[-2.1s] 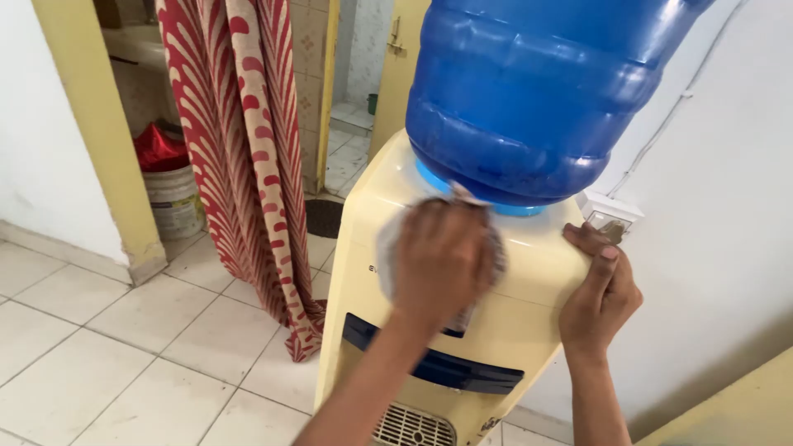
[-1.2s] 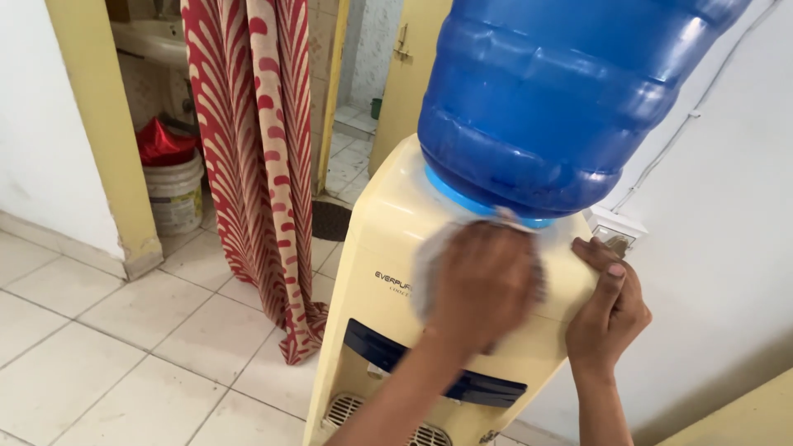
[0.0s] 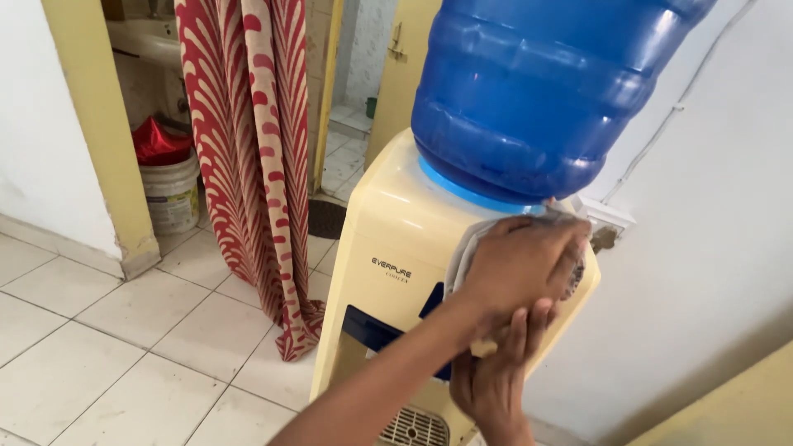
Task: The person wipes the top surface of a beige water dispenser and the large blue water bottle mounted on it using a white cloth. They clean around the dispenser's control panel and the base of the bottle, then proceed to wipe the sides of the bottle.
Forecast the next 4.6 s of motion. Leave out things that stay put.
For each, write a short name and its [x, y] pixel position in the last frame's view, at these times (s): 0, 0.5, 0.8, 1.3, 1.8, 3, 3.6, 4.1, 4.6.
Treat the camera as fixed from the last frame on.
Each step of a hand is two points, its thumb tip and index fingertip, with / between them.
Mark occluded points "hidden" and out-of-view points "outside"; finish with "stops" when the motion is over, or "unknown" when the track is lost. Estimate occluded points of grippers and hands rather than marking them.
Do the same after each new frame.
white cleaning cloth: [514, 258] [566, 276] [478, 241] [516, 251] [542, 272] [450, 249] [476, 259] [533, 265] [457, 256]
left hand: [574, 245]/[580, 230] [421, 185]/[419, 184] [419, 190]/[419, 185] [416, 189]/[420, 181] [414, 190]/[419, 180] [415, 194]/[424, 185] [415, 189]/[423, 185] stops
right hand: [481, 339]/[542, 314] [554, 251]/[554, 238] [435, 236]/[444, 210] [478, 251]/[491, 216] [543, 254]/[550, 243] [421, 239]/[438, 198] [442, 243]/[461, 207] [553, 220]/[573, 212] [443, 243]/[455, 211]

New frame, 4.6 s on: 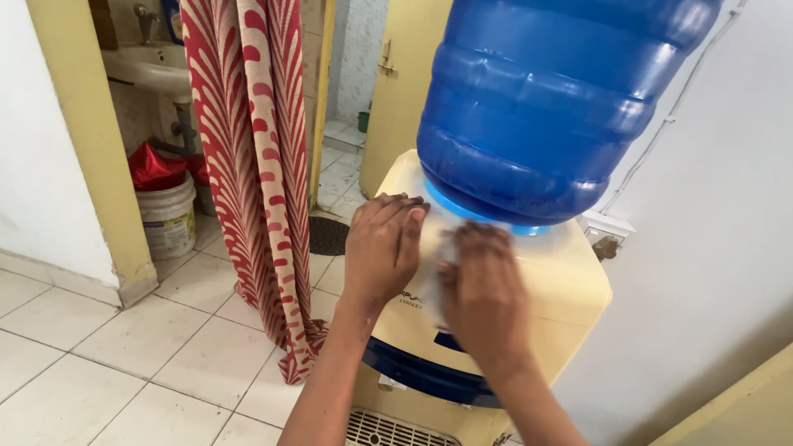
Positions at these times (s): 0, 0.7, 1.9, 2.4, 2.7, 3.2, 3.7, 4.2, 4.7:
white cleaning cloth: [465, 275] [567, 302] [459, 260] [557, 294] [468, 262] [440, 255] [465, 274] [400, 245] [496, 270]
left hand: [416, 212]/[424, 210] [423, 219]/[427, 209] [426, 221]/[428, 205] [426, 221]/[428, 206] [426, 219]/[427, 203] [443, 244]/[447, 211] [516, 274]/[511, 248] [448, 238]/[450, 214] [554, 258]/[542, 240]
right hand: [450, 262]/[460, 231] [563, 297]/[585, 261] [418, 244]/[431, 209] [570, 284]/[577, 246] [451, 257]/[466, 219] [450, 253]/[463, 202] [563, 271]/[568, 242] [562, 252]/[562, 253] [564, 254]/[561, 241]

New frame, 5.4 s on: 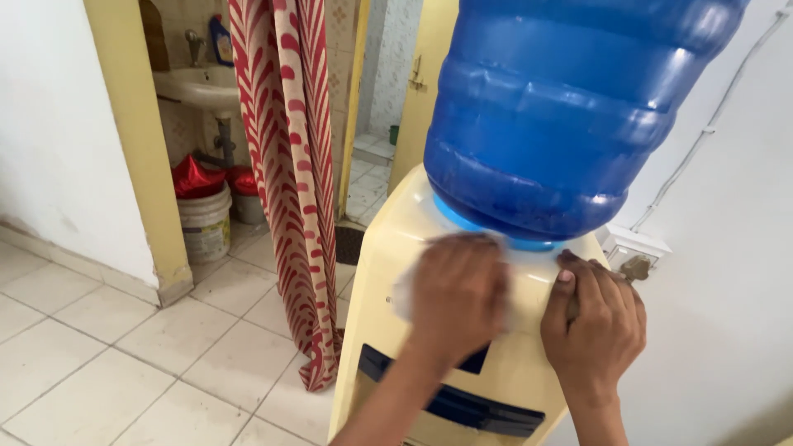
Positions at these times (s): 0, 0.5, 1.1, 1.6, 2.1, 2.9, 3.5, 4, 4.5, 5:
white cleaning cloth: [452, 282] [408, 240] [488, 292] [398, 251] [449, 277] [472, 284] [396, 260] [410, 262] [451, 287] [399, 248]
left hand: [500, 270]/[498, 250] [419, 214]/[419, 213] [540, 295]/[547, 257] [424, 231]/[422, 209] [502, 280]/[506, 251] [556, 277]/[546, 274] [463, 252]/[461, 235] [468, 260]/[475, 237] [518, 292]/[522, 258] [417, 233]/[419, 218]

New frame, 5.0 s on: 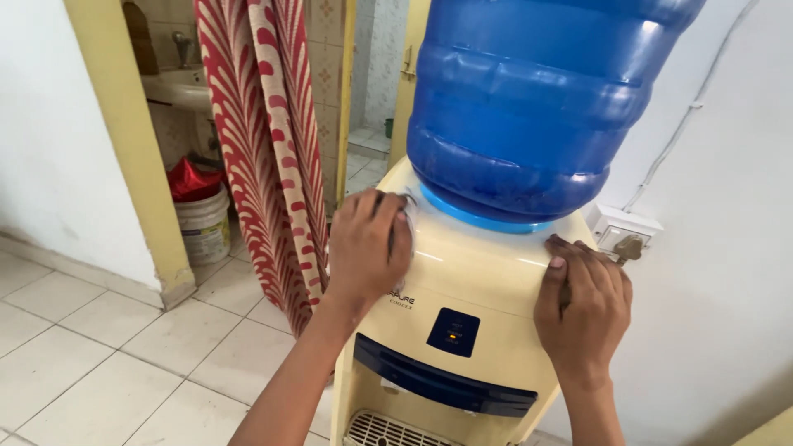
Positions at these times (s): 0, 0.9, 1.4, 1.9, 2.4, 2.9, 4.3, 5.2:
white cleaning cloth: [384, 235] [376, 216] [458, 279] [368, 233] [485, 271] [488, 258] [440, 257] [446, 263]
left hand: [401, 219]/[403, 205] [407, 191]/[408, 194] [512, 286]/[512, 241] [399, 213]/[403, 194] [519, 261]/[521, 194] [416, 209]/[416, 195] [362, 200]/[419, 206] [400, 213]/[410, 201]
right hand: [561, 260]/[550, 246] [560, 260]/[547, 246] [564, 263]/[554, 249] [558, 261]/[544, 244] [565, 261]/[563, 237] [465, 264]/[484, 234] [424, 228]/[440, 215] [419, 249]/[427, 209]

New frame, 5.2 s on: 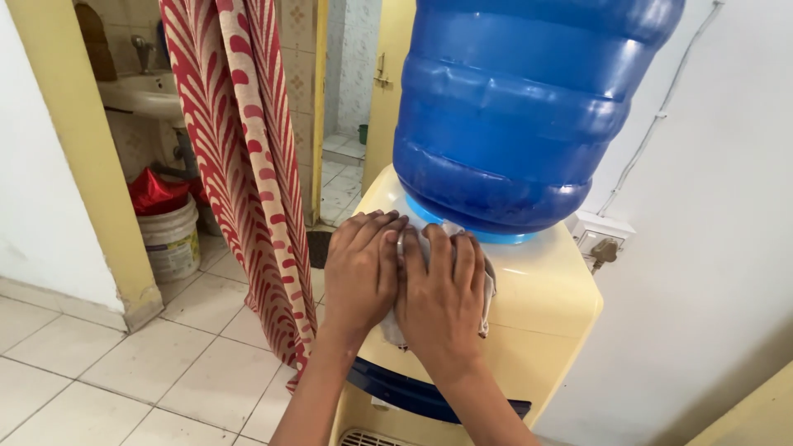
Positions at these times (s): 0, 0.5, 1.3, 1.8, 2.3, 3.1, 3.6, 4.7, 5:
white cleaning cloth: [440, 282] [529, 310] [530, 321] [430, 278] [509, 315] [500, 310] [452, 282] [466, 282] [419, 271]
left hand: [392, 234]/[401, 220] [401, 243]/[402, 220] [400, 257]/[400, 226] [388, 259]/[400, 224] [399, 256]/[402, 229] [403, 259]/[403, 226] [408, 259]/[403, 227] [497, 269]/[474, 245] [425, 249]/[421, 229]
right hand: [411, 269]/[418, 228] [518, 296]/[529, 263] [513, 306]/[532, 270] [395, 266]/[414, 232] [497, 299]/[521, 266] [479, 297]/[507, 269] [407, 281]/[433, 244] [531, 258]/[527, 245] [535, 261]/[532, 247]

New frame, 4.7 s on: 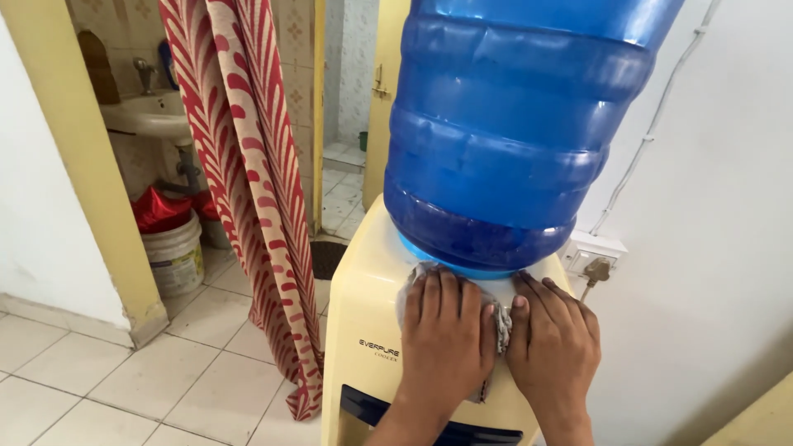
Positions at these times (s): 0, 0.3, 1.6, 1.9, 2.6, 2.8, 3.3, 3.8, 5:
white cleaning cloth: [458, 322] [409, 312] [454, 325] [443, 333] [415, 349] [395, 304] [407, 330] [455, 339] [450, 336]
left hand: [489, 308]/[466, 282] [416, 289]/[412, 268] [467, 306]/[470, 281] [474, 291]/[459, 291] [441, 319]/[453, 299] [403, 277]/[399, 252] [444, 311]/[439, 297] [508, 344]/[514, 316] [479, 315]/[479, 300]

